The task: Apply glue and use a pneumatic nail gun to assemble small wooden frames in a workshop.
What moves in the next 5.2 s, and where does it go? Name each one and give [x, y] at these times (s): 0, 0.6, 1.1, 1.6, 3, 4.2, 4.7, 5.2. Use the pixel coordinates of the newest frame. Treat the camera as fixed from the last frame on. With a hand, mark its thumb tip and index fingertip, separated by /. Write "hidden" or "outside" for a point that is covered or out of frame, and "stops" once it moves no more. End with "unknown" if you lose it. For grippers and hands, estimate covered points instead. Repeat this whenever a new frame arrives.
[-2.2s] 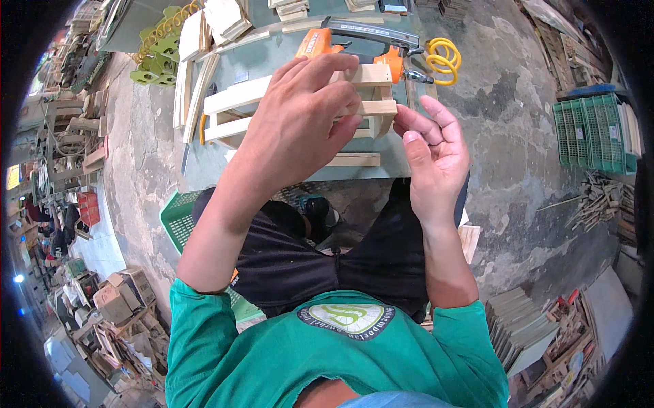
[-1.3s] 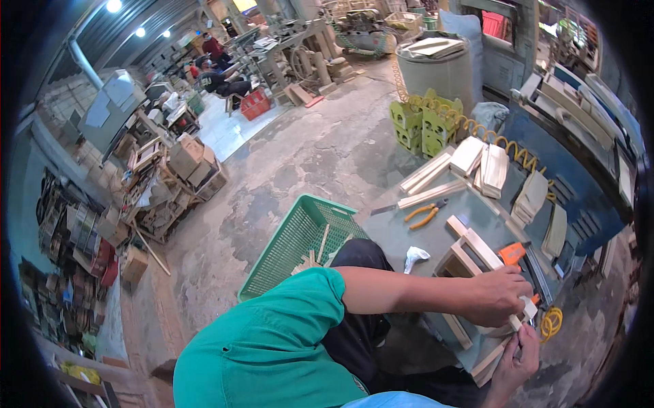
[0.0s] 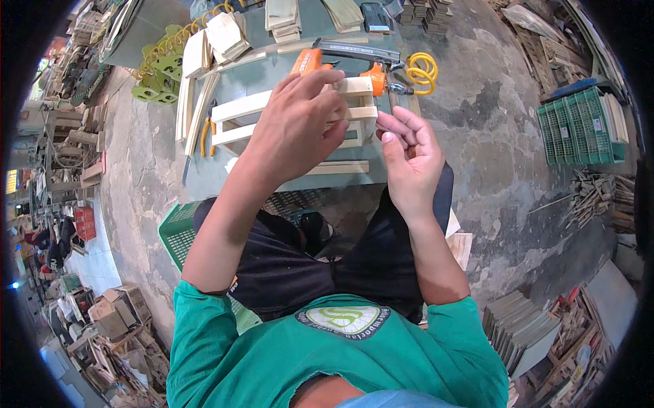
orange pneumatic nail gun: [347, 64] [347, 64] [347, 64] [347, 64] [347, 64] [498, 124] [454, 143] [451, 138]
left hand: [341, 124]/[337, 111] [362, 119]/[350, 107] [360, 120]/[349, 106] [362, 120]/[349, 108] [340, 118]/[335, 112] [343, 120]/[341, 104] stops
right hand: [385, 134]/[393, 109] [384, 133]/[393, 107] [382, 132]/[392, 106] [383, 133]/[396, 104] [379, 117]/[380, 95] [490, 105]/[496, 143] [418, 143]/[434, 185] [413, 133]/[431, 176]

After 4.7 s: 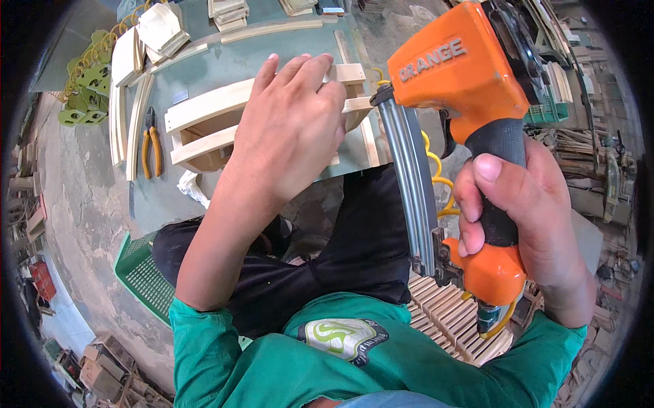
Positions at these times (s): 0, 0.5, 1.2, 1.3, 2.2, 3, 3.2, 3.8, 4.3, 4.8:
wooden tray frame with slatted sides: [261, 120] [256, 120] [258, 116] [258, 116] [258, 112] [253, 112] [245, 116] [252, 113] stops
orange pneumatic nail gun: [472, 143] [466, 135] [472, 137] [471, 138] [319, 19] [278, 47] stops
left hand: [328, 112]/[327, 95] [327, 113]/[326, 96] [332, 112]/[326, 96] [331, 112]/[325, 95] [244, 168]/[231, 160] [220, 154]/[190, 149] [222, 152]/[195, 146] [218, 153]/[198, 149] [215, 154]/[195, 150] [204, 152]/[196, 154]
right hand: [474, 156]/[467, 187] [466, 145]/[464, 179] [466, 149]/[462, 162] [464, 150]/[461, 163] [335, 42]/[335, 16] [265, 68]/[259, 42] [216, 154]/[201, 136] [210, 152]/[201, 139] [248, 138]/[235, 129] [247, 140]/[233, 133]

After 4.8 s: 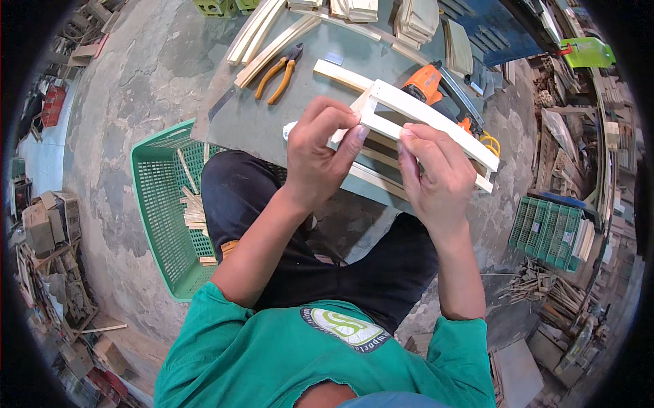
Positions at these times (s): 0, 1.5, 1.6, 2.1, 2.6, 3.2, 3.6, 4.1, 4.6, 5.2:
wooden tray frame with slatted sides: [421, 138] [422, 139] [423, 138] [424, 139] [429, 139] [424, 138] [427, 138] [412, 130] [411, 129] [419, 140]
orange pneumatic nail gun: [439, 95] [439, 95] [439, 95] [439, 95] [441, 93] [511, 129] [546, 267] [428, 202] [408, 188] [462, 231]
left hand: [364, 128]/[357, 123] [365, 132]/[355, 126] [374, 139]/[357, 127] [386, 132]/[357, 130] [385, 129]/[356, 130] [391, 130]/[360, 127] [391, 126]/[360, 123] [396, 135]/[361, 120] [401, 136]/[364, 122] [402, 132]/[365, 123]
right hand: [402, 148]/[405, 137] [402, 146]/[406, 140] [401, 147]/[405, 140] [402, 148]/[404, 137] [450, 115]/[457, 92] [509, 140]/[515, 121] [561, 292]/[543, 286] [434, 215]/[418, 256] [413, 201]/[401, 248] [460, 241]/[451, 239]

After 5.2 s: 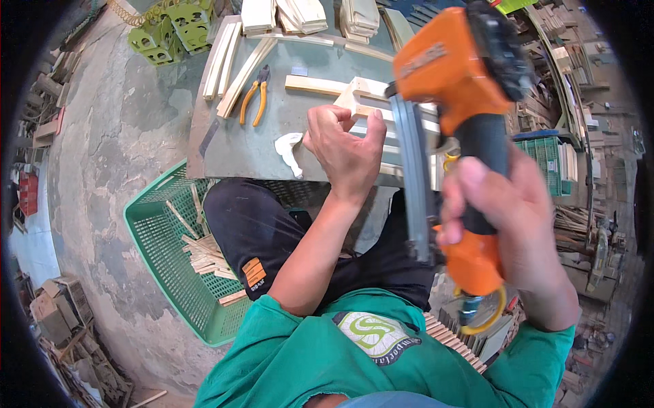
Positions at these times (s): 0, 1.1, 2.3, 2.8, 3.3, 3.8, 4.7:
wooden tray frame with slatted sides: [393, 117] [411, 103] [484, 230] [508, 218] [523, 162] [422, 158] [386, 168]
orange pneumatic nail gun: [462, 143] [386, 59] [392, 75] stops
left hand: [379, 115]/[346, 116] [385, 103]/[398, 63] [476, 221]/[470, 193] [519, 199]/[519, 163] [529, 146]/[524, 84] [386, 117]/[397, 103] [330, 144]/[348, 120]
right hand: [463, 153]/[454, 167] [389, 75]/[390, 56] [475, 284]/[472, 260] [489, 260]/[489, 236] [501, 221]/[497, 178] [469, 163]/[433, 144] [444, 158]/[409, 142]

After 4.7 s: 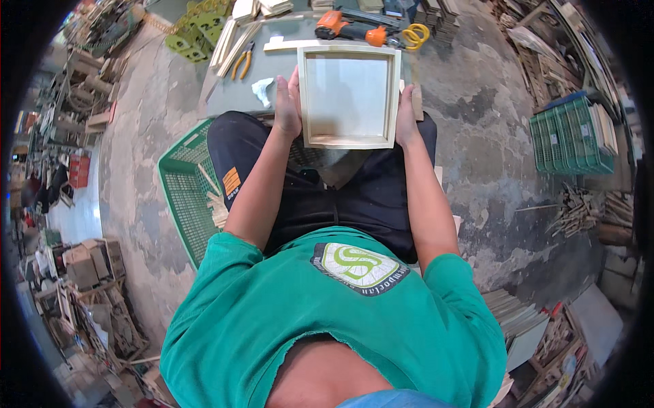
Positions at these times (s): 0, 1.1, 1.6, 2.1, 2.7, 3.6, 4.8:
wooden tray frame with slatted sides: [348, 97] [347, 102] [347, 100] [347, 97] [353, 93] [415, 136] [359, 94]
short wooden stick: hidden hidden hidden hidden hidden [326, 86] [299, 100]
left hand: [277, 73]/[308, 63] [300, 84]/[305, 71] [298, 81]/[306, 70] [297, 77]/[306, 67] [292, 70]/[306, 57] [318, 104]/[317, 92] [315, 107]/[313, 94]
right hand: [413, 84]/[379, 79] [400, 85]/[376, 86] [400, 85]/[376, 85] [408, 80]/[376, 80] [426, 80]/[389, 75] [455, 131]/[448, 144] [397, 94]/[402, 91]

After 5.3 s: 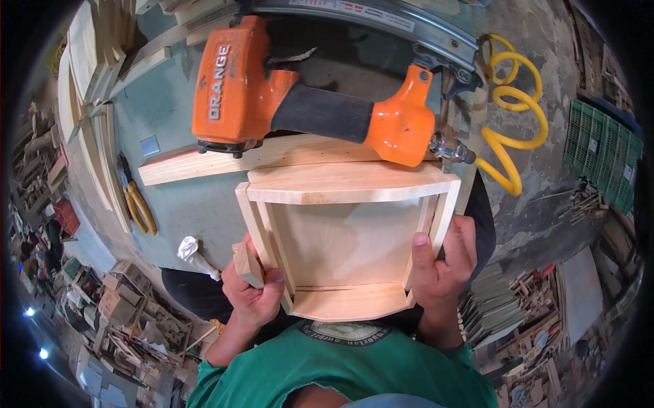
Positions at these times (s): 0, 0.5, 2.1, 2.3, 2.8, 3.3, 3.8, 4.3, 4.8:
wooden tray frame with slatted sides: [347, 243] [344, 239] [348, 238] [353, 233] [351, 233] [345, 239] [348, 228] [349, 228] [306, 350]
short wooden stick: [248, 265] [241, 259] [251, 255] [264, 250] [258, 248] [229, 243] [244, 220] [256, 234] [191, 357]
left hand: [276, 269]/[264, 236] [271, 265]/[261, 233] [274, 261]/[263, 234] [280, 263]/[269, 229] [278, 260]/[268, 233] [260, 262]/[241, 214] [269, 236]/[257, 202] [277, 243]/[272, 214] [219, 375]/[192, 337]
right hand: [420, 235]/[434, 212] [411, 283]/[443, 229] [407, 280]/[426, 258] [407, 278]/[427, 254] [404, 280]/[427, 252] [402, 293]/[430, 255] [411, 274]/[430, 245] [411, 259]/[432, 224] [416, 332]/[439, 283]

